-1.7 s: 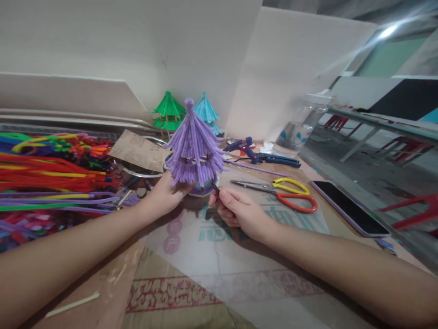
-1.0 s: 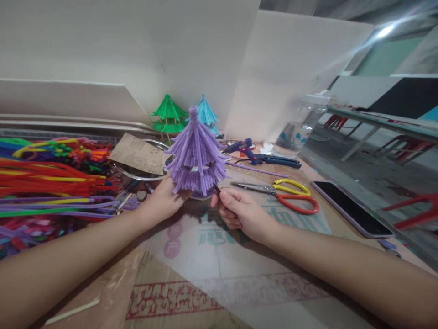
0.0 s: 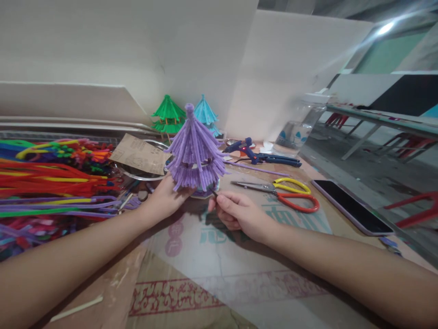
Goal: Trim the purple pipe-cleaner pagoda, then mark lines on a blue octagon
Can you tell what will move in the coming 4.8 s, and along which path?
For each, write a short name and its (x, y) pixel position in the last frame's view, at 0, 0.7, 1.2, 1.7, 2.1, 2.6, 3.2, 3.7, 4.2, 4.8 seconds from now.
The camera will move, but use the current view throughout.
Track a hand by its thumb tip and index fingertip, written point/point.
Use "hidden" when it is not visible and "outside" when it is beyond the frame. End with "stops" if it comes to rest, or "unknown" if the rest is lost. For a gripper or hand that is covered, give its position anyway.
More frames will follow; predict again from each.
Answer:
purple pipe-cleaner pagoda: (195, 154) (197, 156) (199, 164) (198, 165) (195, 162) (191, 161) (203, 169) (229, 147) (238, 144) (215, 167)
pink thread snips: (216, 194) (217, 188) (223, 216) stops
brown cardboard piece: (140, 154) (140, 154) (140, 154) (140, 154) (140, 154) (140, 154) (140, 154) (142, 157) (141, 158) (103, 163)
left hand: (195, 184)/(193, 179) (198, 185)/(193, 185) (186, 200)/(192, 186) (159, 188)/(154, 193) (181, 192)/(180, 186) (180, 188)/(186, 174) (165, 184)/(174, 167) (108, 171)/(125, 163) (124, 168)/(140, 161) (193, 218)/(201, 186)
right hand: (214, 195)/(212, 209) (215, 191)/(214, 205) (232, 215)/(225, 209) (205, 198)/(207, 189) (191, 188)/(198, 190) (204, 188)/(206, 190) (212, 115)/(209, 135) (247, 74)/(237, 102) (261, 67)/(250, 94) (251, 69)/(222, 105)

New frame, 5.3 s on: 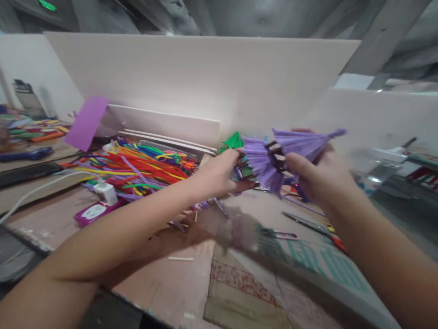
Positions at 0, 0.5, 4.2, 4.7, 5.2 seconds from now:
purple pipe-cleaner pagoda: (281, 160) (276, 162) (0, 193) outside (77, 194)
left hand: (255, 187)/(256, 161) (220, 197)/(214, 179) unknown
right hand: (280, 156)/(285, 135) (281, 148)/(279, 147) outside/(22, 212) (10, 209)/(30, 210) (227, 214)/(227, 227)

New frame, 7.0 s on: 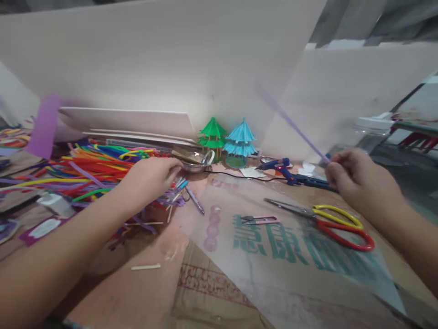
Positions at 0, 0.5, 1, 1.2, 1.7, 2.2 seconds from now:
brown cardboard piece: (188, 154) (188, 154) (188, 154) (188, 154) (197, 157) (189, 145)
metal bowl: (194, 163) (194, 163) (194, 163) (194, 163) (200, 163) (194, 153)
purple pipe cleaner: (294, 126) outside hidden hidden hidden hidden
right hand: (330, 168)/(329, 169) (163, 186)/(159, 185) (195, 193)/(194, 196) (239, 222)/(239, 232) (243, 232)/(238, 239) (241, 232)/(237, 238)

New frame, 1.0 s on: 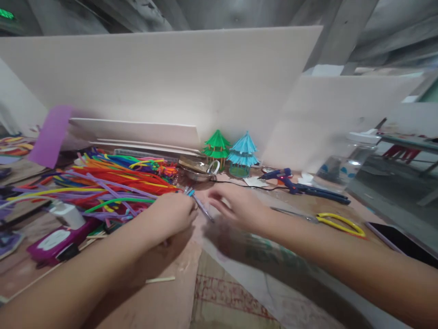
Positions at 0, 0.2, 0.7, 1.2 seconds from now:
brown cardboard piece: (194, 165) (194, 165) (205, 166) (200, 155)
metal bowl: (199, 173) (199, 173) (208, 172) (205, 162)
left hand: (197, 206)/(194, 199) (187, 183)/(187, 185) (195, 175)/(194, 172) (191, 166)/(189, 166)
right hand: (209, 201)/(208, 203) (252, 230)/(252, 241) (256, 240)/(251, 248) (254, 240)/(250, 247)

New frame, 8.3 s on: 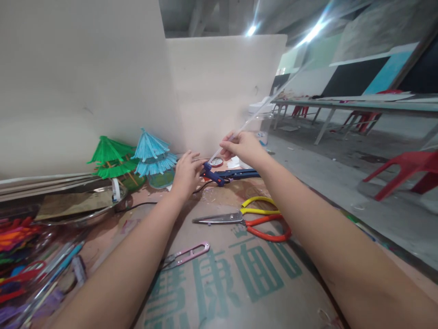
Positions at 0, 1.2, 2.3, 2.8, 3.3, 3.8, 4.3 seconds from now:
pink thread snips: (186, 255) (186, 255) (178, 275) (161, 283) (142, 292) (122, 303) (122, 303)
clear glue stick: (257, 114) (267, 147) (256, 182) stops
dark blue glue gun: (213, 174) (213, 173) (198, 186) stops
lilac pen: (79, 271) (79, 271) (79, 271) (79, 271) (92, 281) (104, 290) (64, 308)
left hand: (198, 166)/(207, 162) (199, 163)/(205, 157) (163, 289)/(165, 281) unknown
right hand: (220, 145)/(223, 145) (211, 160)/(222, 171) (184, 295)/(179, 282) unknown

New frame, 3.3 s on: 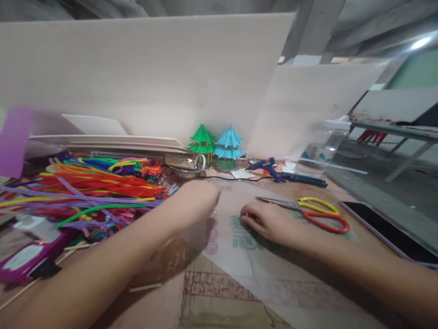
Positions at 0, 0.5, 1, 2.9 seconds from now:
pink thread snips: (224, 218) (213, 218) (213, 218) hidden
printed translucent work mat: (270, 247) (270, 247) (268, 241) (269, 218)
lilac pen: (192, 205) (197, 210) (175, 211) hidden
left hand: (205, 204)/(209, 203) (201, 209)/(199, 202) (175, 204)/(184, 204) unknown
right hand: (243, 217)/(241, 220) (211, 285)/(200, 253) (187, 310)/(186, 269) (222, 258)/(242, 249)

